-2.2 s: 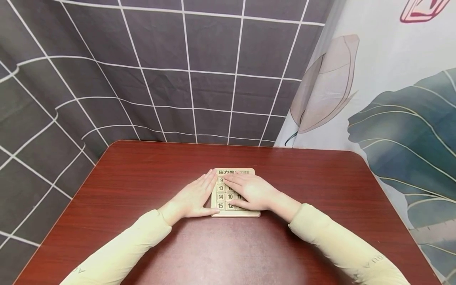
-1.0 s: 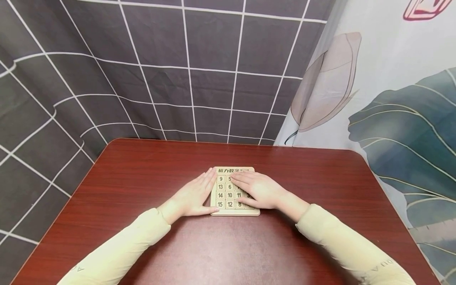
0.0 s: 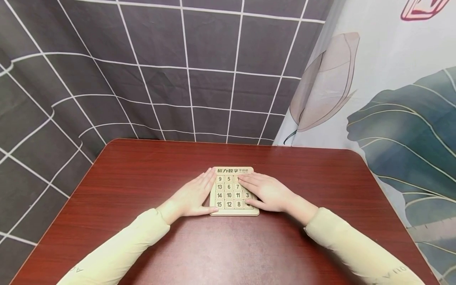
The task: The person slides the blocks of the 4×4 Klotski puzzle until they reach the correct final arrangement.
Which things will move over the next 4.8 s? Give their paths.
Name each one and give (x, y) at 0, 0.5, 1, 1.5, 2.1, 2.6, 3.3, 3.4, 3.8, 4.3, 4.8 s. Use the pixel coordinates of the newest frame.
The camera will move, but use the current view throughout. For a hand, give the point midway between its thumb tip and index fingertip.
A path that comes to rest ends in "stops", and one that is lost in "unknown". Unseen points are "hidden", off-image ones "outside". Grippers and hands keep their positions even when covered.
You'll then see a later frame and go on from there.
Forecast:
number 4 tile: (248, 205) (248, 205) (248, 205) (248, 205) (248, 205) (248, 205) (248, 203) (248, 202) (247, 196) stops
right hand: (244, 192) (249, 195) (253, 195) (253, 192) (254, 204) (253, 196) (256, 217) (255, 214) (253, 208) (248, 219) (257, 219)

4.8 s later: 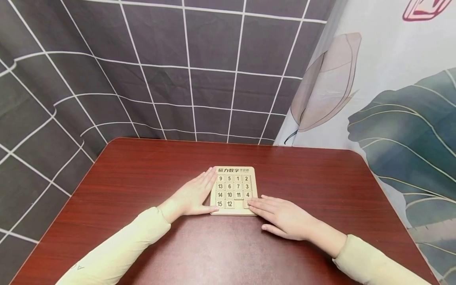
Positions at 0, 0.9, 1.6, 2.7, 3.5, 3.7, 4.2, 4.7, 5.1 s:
number 14 tile: (220, 195) (220, 195) (220, 195) (220, 195) (220, 202) stops
right hand: (258, 219) (246, 217) (236, 217) (232, 208) unknown

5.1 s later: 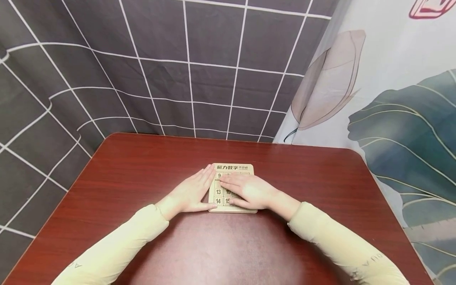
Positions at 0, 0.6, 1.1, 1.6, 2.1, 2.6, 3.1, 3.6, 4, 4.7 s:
right hand: (227, 193) (226, 191) (228, 194) (235, 187) (226, 187) (238, 186) (238, 187) (237, 187) (252, 187) (244, 188)

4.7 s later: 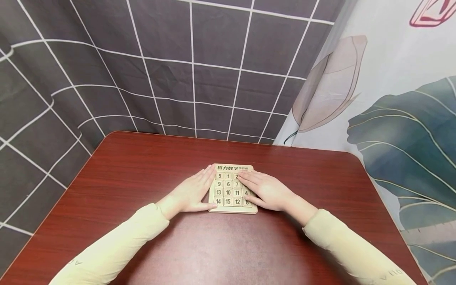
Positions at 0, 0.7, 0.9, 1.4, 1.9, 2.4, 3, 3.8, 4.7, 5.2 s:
number 8 tile: (247, 203) (247, 203) (247, 203) (247, 203) (247, 203) (247, 203) (246, 200) (246, 193) stops
right hand: (245, 189) (252, 192) (251, 188) (253, 199) (254, 202) (253, 198) (254, 212) (247, 214) (253, 216) (238, 217)

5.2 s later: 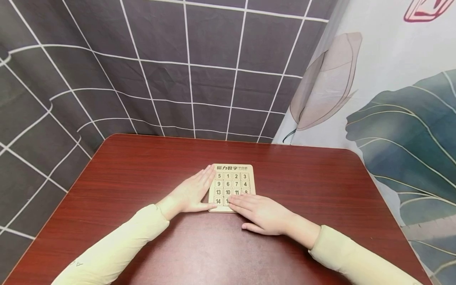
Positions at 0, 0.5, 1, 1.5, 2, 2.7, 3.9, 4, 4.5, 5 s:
number 15 tile: (228, 201) (237, 201) hidden hidden hidden hidden hidden hidden hidden (237, 202)
number 14 tile: (218, 201) (218, 201) (219, 201) (228, 202) stops
right hand: (238, 216) (246, 217) (229, 214) (239, 213) (229, 204) (229, 212) (226, 202) (226, 197) (225, 188) (227, 194)

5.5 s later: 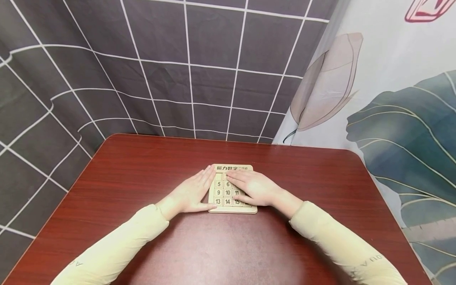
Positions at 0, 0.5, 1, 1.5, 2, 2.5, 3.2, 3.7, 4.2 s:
right hand: (233, 188) (225, 188) (242, 188) (235, 188) (245, 188) (249, 189) stops

